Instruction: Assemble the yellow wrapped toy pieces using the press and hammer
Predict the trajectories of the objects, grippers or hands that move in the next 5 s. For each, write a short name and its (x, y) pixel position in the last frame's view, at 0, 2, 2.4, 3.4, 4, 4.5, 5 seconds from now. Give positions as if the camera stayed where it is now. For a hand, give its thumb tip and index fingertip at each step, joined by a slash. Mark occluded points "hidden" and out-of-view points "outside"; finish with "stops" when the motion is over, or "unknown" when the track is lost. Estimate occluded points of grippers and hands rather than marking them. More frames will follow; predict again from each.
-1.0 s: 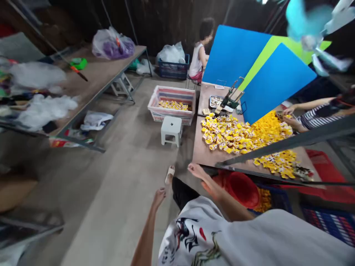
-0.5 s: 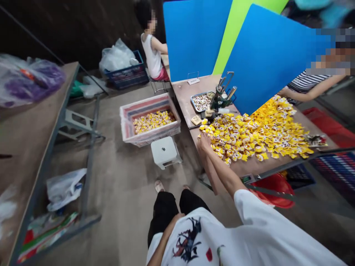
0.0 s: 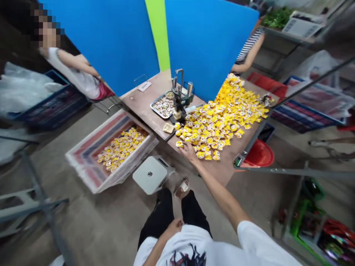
yellow toy piece: hidden (178, 136) (180, 134) (171, 117) (170, 120) (168, 116) (165, 127)
press lever with white sleeve: (190, 109) (190, 109) (190, 109) (191, 110) (179, 120) (193, 106) (186, 109)
right hand: (179, 147)/(180, 143) (169, 133)/(179, 131) (173, 132)/(178, 131) (200, 101)/(195, 106) (151, 127)/(157, 128) (207, 85)/(201, 88) (163, 129)/(162, 125)

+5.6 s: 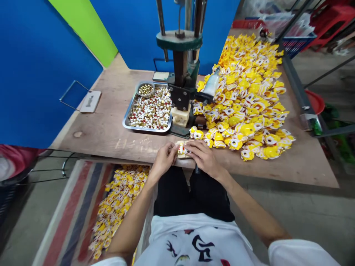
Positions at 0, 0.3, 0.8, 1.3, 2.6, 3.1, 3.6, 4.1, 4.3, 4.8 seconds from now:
yellow toy piece: (182, 149) (183, 149) (185, 148) (185, 148) (186, 150) (185, 152) (182, 152) (189, 148) (185, 149) (135, 172)
small black-handled hammer: (197, 168) (197, 168) (197, 168) (197, 168) (213, 146) (208, 155) (190, 154) (218, 164) (207, 156) (213, 157)
left hand: (181, 144)/(177, 152) (160, 129)/(160, 133) (158, 119)/(158, 120) (178, 137)/(174, 140) (181, 144)/(180, 144) (181, 146)/(179, 147) (181, 144)/(179, 146) (182, 156)/(181, 143) (183, 154)/(179, 141) (136, 178)/(130, 167)
right hand: (190, 152)/(182, 146) (192, 151)/(184, 143) (199, 153)/(192, 150) (185, 141)/(181, 132) (208, 147)/(205, 135) (206, 160)/(204, 153) (204, 166)/(195, 149) (225, 171)/(217, 161) (224, 163)/(215, 155) (196, 138)/(196, 132)

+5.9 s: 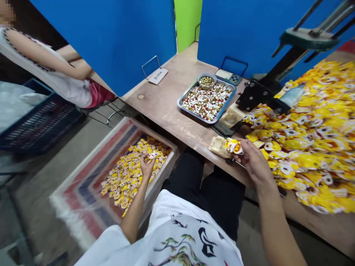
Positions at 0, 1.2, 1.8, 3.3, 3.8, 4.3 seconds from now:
yellow toy piece: (151, 156) hidden (160, 89) stops
yellow toy piece: (234, 146) (222, 142) (224, 134) (223, 122) (226, 120) (226, 144)
press lever with white sleeve: (292, 96) (292, 96) (292, 96) (267, 118) (287, 95) (292, 93)
right hand: (239, 141)/(235, 141) (224, 140)/(227, 140) (231, 136)/(227, 129) (218, 143)/(229, 148) outside (223, 147)/(225, 138)

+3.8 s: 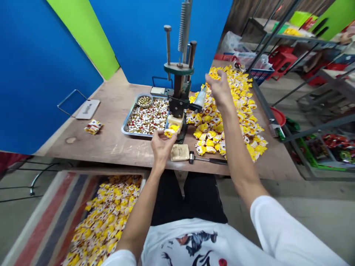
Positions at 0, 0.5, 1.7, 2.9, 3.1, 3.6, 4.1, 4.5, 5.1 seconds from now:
yellow toy piece: (171, 131) (180, 150) (178, 149) (179, 151) (180, 150) (179, 150) (179, 149) (172, 146) (93, 125)
small black-handled hammer: (207, 160) (207, 160) (207, 160) (207, 160) (203, 160) (199, 150) (201, 141) (194, 147) (200, 162)
left hand: (176, 132)/(166, 132) (179, 145)/(173, 151) (159, 129)/(156, 128) (173, 146)/(170, 147) (173, 147)/(170, 147) (174, 146)/(173, 146) (175, 147)/(169, 148) (171, 154)/(166, 143) (109, 129)/(86, 125)
right hand: (212, 67)/(214, 64) (180, 154)/(178, 146) (179, 150)/(174, 140) (185, 142)/(183, 140) (201, 157)/(200, 153) (202, 152)/(197, 143) (199, 147)/(195, 137) (195, 150)/(193, 144) (201, 145)/(205, 137)

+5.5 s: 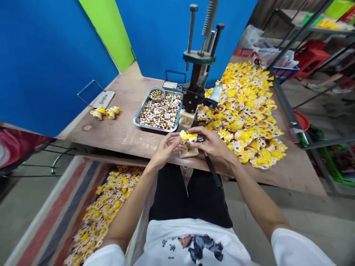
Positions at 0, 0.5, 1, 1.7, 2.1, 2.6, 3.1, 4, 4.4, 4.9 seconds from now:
yellow toy piece: (188, 137) (184, 124) (183, 125) (182, 126) (190, 147) stops
small black-handled hammer: (210, 164) (210, 164) (210, 164) (210, 164) (210, 164) (210, 164) (210, 164) (210, 164) (210, 164) (205, 153)
left hand: (183, 139)/(181, 136) (187, 130)/(177, 124) (189, 126)/(183, 124) (187, 127)/(176, 127) (188, 139)/(179, 146) (172, 126)/(168, 132) (166, 121)/(165, 123) (184, 141)/(182, 143) (183, 141)/(182, 143) unknown
right hand: (192, 144)/(188, 132) (216, 119)/(213, 116) unknown

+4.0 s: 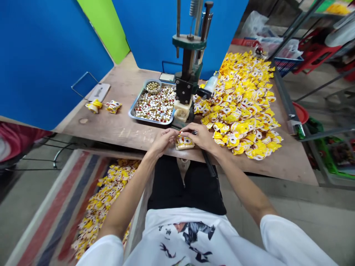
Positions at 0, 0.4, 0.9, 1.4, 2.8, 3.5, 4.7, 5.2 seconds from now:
yellow toy piece: (184, 140) (183, 139) (183, 139) (182, 140) (115, 94) stops
yellow toy piece: hidden hidden hidden hidden (207, 114) (195, 120) (178, 116) (177, 119)
small black-handled hammer: (207, 160) (207, 160) (201, 145) (213, 124) (210, 148) stops
press lever with white sleeve: (211, 84) (211, 84) (211, 84) (211, 84) (211, 84) (211, 84) (210, 85) (200, 104)
right hand: (181, 133)/(179, 132) (180, 134)/(179, 133) (202, 148)/(203, 145) (205, 142)/(201, 127) (204, 114)/(205, 110) (199, 120)/(198, 117) (228, 65)/(216, 78) (166, 147)/(184, 144)

